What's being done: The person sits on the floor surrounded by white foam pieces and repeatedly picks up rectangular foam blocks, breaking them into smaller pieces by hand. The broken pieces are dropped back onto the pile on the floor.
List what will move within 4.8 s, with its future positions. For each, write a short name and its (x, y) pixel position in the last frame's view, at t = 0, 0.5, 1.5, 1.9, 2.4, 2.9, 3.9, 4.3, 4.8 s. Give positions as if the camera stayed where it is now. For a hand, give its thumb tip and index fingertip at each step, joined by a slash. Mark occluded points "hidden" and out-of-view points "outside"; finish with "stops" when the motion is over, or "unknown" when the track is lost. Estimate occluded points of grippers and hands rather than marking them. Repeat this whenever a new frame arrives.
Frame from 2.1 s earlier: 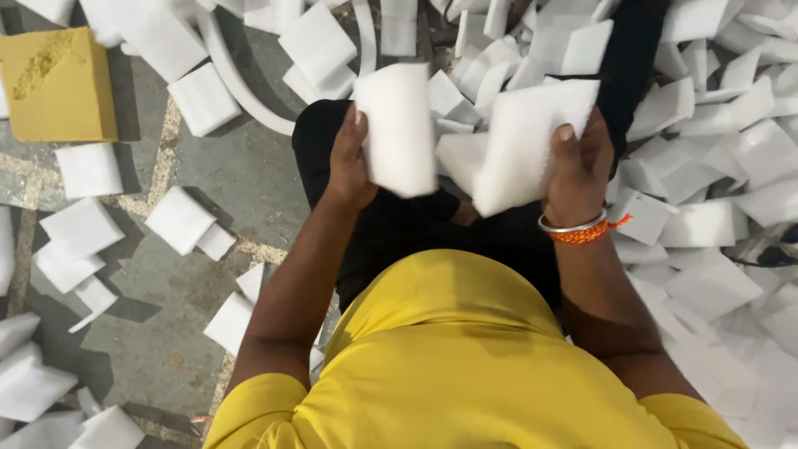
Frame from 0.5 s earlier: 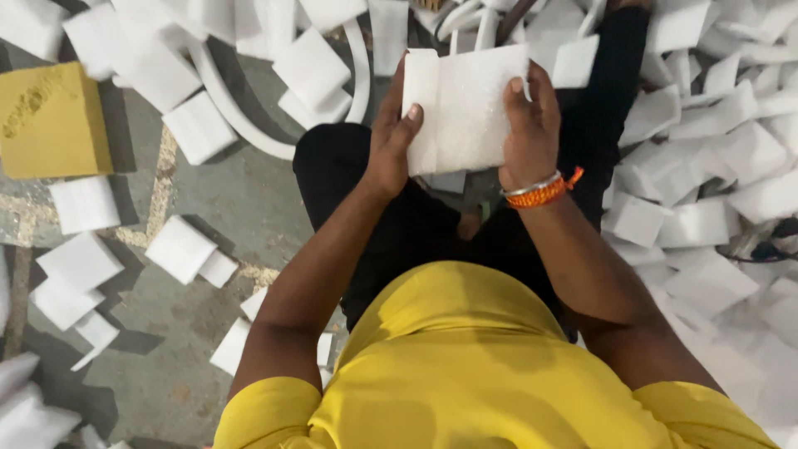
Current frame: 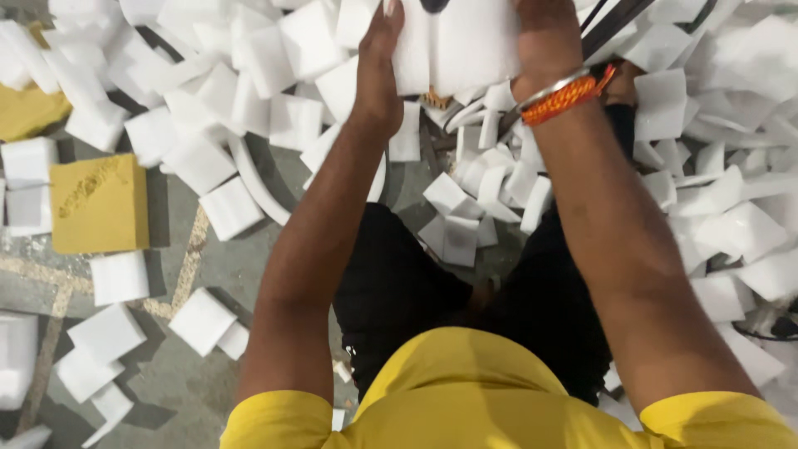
white rectangular foam block: (413, 47) (409, 48) (428, 183) (423, 158) (417, 66) outside (429, 183) (425, 173) (405, 87)
white angled foam piece: (476, 42) (478, 88) (483, 179) (484, 153) (476, 60) outside (481, 167) (485, 167) (472, 96)
left hand: (389, 19)/outside (387, 28)/outside (449, 244)/(408, 154) (436, 175)/(409, 123) (409, 71)/(403, 38) outside (439, 248)/(403, 158) (393, 187)/(421, 157) (387, 68)/(383, 47)

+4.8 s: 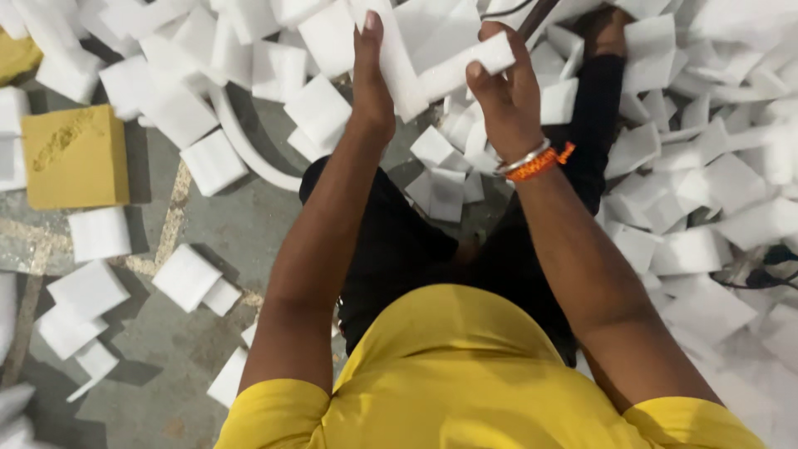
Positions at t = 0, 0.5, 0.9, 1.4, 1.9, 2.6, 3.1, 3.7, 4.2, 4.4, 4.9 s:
white rectangular foam block: (390, 56) outside (372, 35) (271, 261) hidden hidden hidden hidden hidden hidden hidden
white angled foam piece: (461, 65) outside (433, 31) (310, 229) hidden hidden hidden hidden hidden hidden hidden
left hand: (371, 32)/(367, 13) outside (355, 21)/(384, 1) (239, 260)/(228, 262) (94, 391)/(71, 409) (294, 214)/(282, 204) (294, 221)/(282, 211) (300, 221)/(287, 211) (299, 216)/(288, 204) (302, 217)/(288, 207) (319, 239)/(304, 212)
right hand: (479, 73)/(490, 28) outside (444, 58)/(464, 5) (342, 290)/(333, 258) (409, 207)/(411, 193) (442, 170)/(446, 165) (437, 164)/(442, 163) (442, 165)/(445, 164) (450, 165)/(451, 164) (455, 165)/(453, 164) (458, 202)/(461, 203)

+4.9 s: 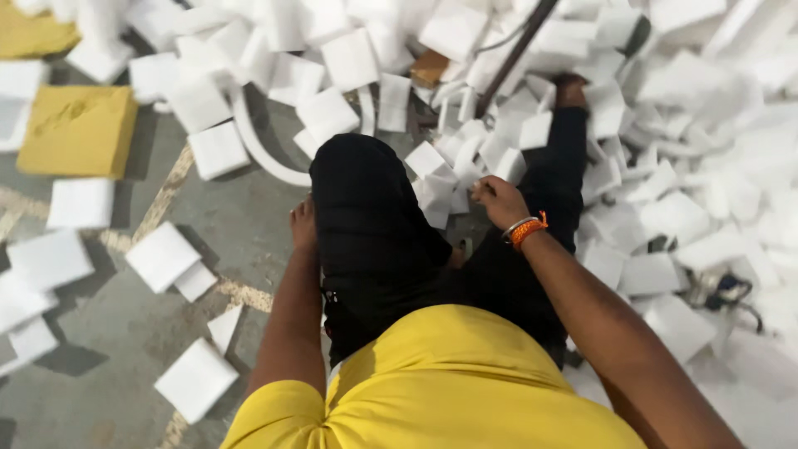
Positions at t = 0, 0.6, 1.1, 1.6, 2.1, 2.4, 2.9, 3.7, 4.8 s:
curved L-shaped white foam piece: hidden hidden (653, 291) (653, 291) (641, 255) (628, 248) (687, 200) (604, 144) (583, 129)
thin white foam sheet: hidden hidden hidden hidden (275, 202) (290, 150) (295, 193) hidden hidden
left hand: (327, 229)/(315, 203) (359, 268)/(350, 256) (365, 278)/(353, 272) (355, 274)/(342, 273) (278, 211)/(259, 214) (284, 169)/(254, 157) (309, 203)/(286, 190) (296, 190)/(299, 193) (365, 137)/(341, 93)
right hand: (474, 185)/(475, 190) (546, 227)/(543, 226) (646, 309)/(649, 312) (664, 295)/(685, 301) (642, 263)/(657, 265) (631, 258)/(632, 258) (693, 211)/(697, 211) (621, 169)/(621, 153) (602, 137)/(581, 123)

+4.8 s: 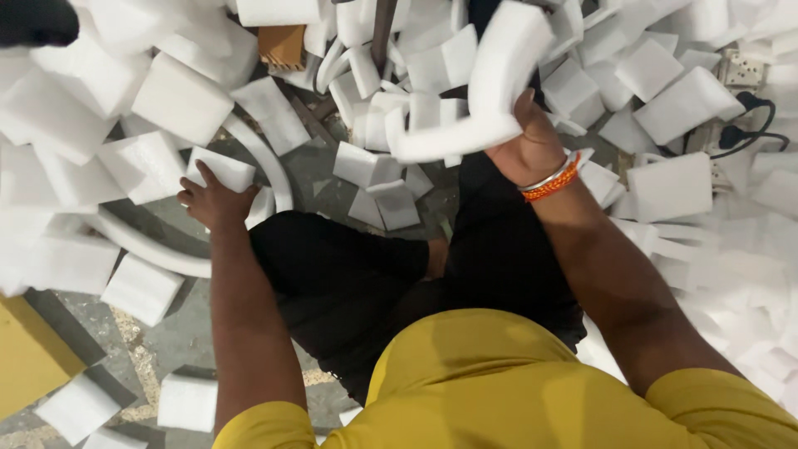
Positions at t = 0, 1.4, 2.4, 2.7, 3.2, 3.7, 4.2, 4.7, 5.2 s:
curved L-shaped white foam piece: (489, 100) (439, 180) (306, 177) (299, 172) (429, 256) (406, 197) (405, 185) (382, 252) (380, 246)
white square foam block: (221, 172) (221, 172) (221, 172) (221, 172) (221, 172) (208, 189) (223, 188) (332, 241) (326, 230)
left hand: (260, 190)/(197, 162) (238, 298)/(255, 297) (256, 247)/(235, 201) (273, 240)/(232, 208) (370, 262)/(375, 245) (259, 197)/(193, 176) (197, 223)/(182, 218) (286, 263)/(269, 225) (336, 275)/(288, 231)
right hand: (521, 98)/(484, 82) (451, 194)/(450, 156) (344, 213)/(348, 161) (358, 211)/(359, 150) (436, 201)/(407, 208) (424, 203)/(409, 188) (426, 188)/(410, 163) (402, 269)/(396, 195) (404, 258)/(422, 191)

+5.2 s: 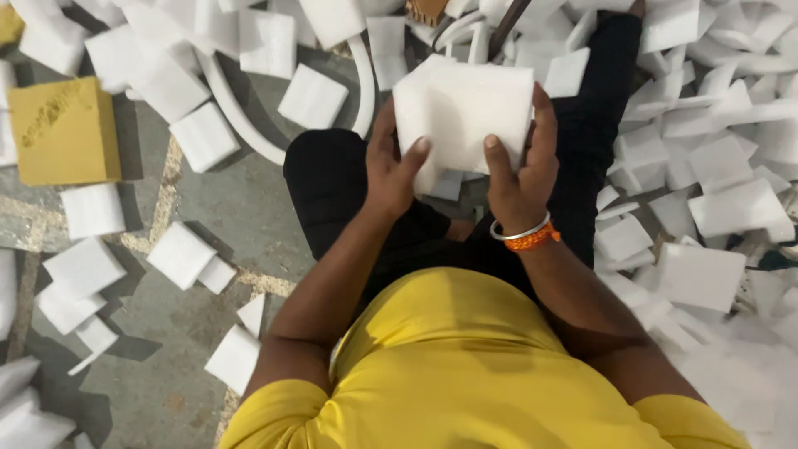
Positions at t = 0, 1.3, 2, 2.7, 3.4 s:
curved L-shaped white foam piece: (480, 118) (454, 4) outside (441, 53) (456, 89)
white square foam block: (418, 118) outside outside (387, 66) (388, 73)
left hand: (427, 134)/(403, 90) outside outside (366, 44)/(374, 27) (417, 117)/(356, 38)
right hand: (491, 138)/(535, 89) outside outside (452, 52)/(470, 1) (462, 101)/(476, 30)

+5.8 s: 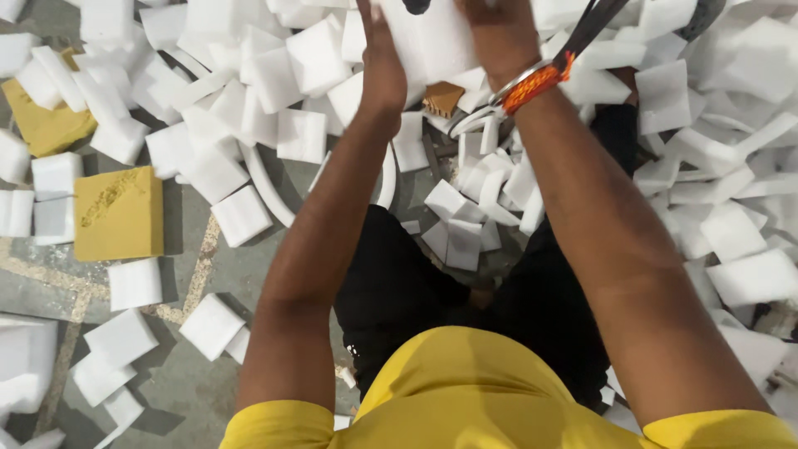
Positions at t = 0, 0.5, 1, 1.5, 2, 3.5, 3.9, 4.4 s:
curved L-shaped white foam piece: (449, 37) (451, 137) (482, 206) (447, 156) (439, 60) hidden hidden hidden
white square foam block: (407, 40) (397, 139) (425, 173) (387, 147) (384, 56) hidden hidden hidden
flat white square foam piece: (231, 436) (231, 436) (231, 436) (231, 436) (231, 436) (217, 399) (259, 345) (274, 191)
left hand: (377, 20)/outside (399, 168)/(366, 122) (374, 189)/(390, 156) (395, 172)/(361, 142) (366, 48)/(350, 17) (235, 393)/(199, 415) (281, 344)/(237, 364) (279, 206)/(247, 207)
right hand: (459, 1)/outside (463, 160)/(484, 93) (496, 230)/(489, 217) (491, 168)/(503, 119) (487, 2)/(490, 15) (467, 188)/(466, 178) (486, 204)/(488, 194) (501, 183)/(503, 175)

